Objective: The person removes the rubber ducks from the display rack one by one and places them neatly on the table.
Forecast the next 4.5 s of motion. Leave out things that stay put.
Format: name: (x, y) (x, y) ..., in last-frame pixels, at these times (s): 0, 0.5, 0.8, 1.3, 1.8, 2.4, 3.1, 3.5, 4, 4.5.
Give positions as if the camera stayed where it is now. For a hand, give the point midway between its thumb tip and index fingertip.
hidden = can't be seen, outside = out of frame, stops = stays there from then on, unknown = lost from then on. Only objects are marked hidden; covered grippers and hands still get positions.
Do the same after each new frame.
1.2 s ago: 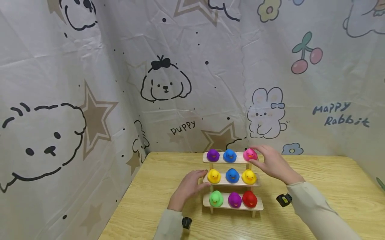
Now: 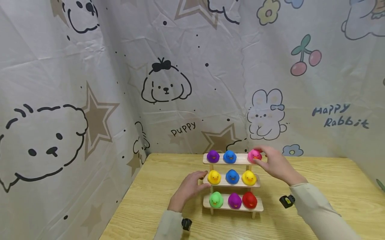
pink rubber duck: (254, 157) (267, 156) (274, 159) (278, 167) (279, 174) (278, 179) (277, 181) (276, 181) stops
right hand: (251, 154) (263, 155) (269, 157) (274, 164) (274, 173) (273, 179) stops

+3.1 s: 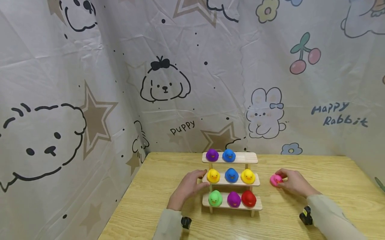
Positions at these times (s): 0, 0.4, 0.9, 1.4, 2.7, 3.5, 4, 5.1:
yellow rubber duck: (248, 176) (248, 176) (248, 176) (248, 176) (248, 176) (248, 176) (248, 177) (256, 175)
right hand: (272, 179) (271, 178) (270, 178) (272, 177) (256, 176) (245, 176) (244, 176) (253, 174)

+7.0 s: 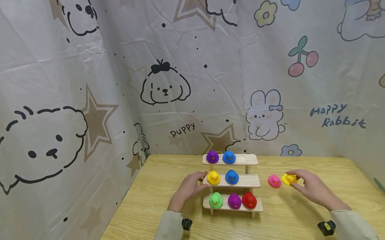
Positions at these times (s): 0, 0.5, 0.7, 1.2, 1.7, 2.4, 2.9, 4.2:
right hand: (285, 177) (288, 180) (289, 179) (289, 180) (289, 181) (289, 181) (288, 180) (280, 187)

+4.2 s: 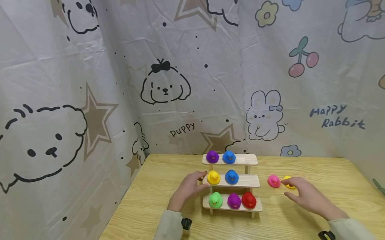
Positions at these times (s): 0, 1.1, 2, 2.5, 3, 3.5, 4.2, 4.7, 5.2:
red rubber duck: (249, 201) (249, 201) (249, 200) (249, 200) (258, 198) (274, 192) (291, 184) (299, 180) (305, 179)
right hand: (280, 187) (250, 199) (245, 199) (245, 199) (254, 197) (271, 193) (286, 183) (295, 180) (301, 179)

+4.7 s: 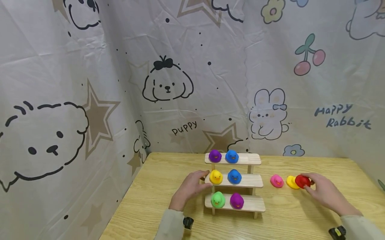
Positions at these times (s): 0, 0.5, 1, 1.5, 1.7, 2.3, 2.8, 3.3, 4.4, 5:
red rubber duck: (303, 181) (309, 179) (312, 181) stops
right hand: (299, 181) (305, 179) (308, 180) (309, 180) (308, 181) (308, 180) (309, 180) (300, 174) (251, 159) (235, 156)

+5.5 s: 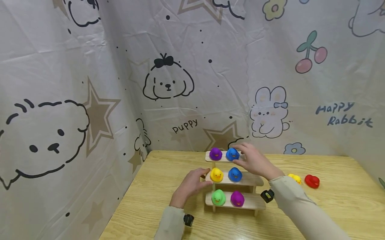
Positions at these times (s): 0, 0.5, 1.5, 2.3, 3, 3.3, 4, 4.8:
blue rubber duck: (232, 155) (232, 155) (241, 156) (264, 164) (281, 176) (285, 182) (289, 195) (286, 196)
right hand: (230, 154) (229, 153) (238, 155) (261, 162) (278, 174) (282, 180) (283, 193) (282, 195)

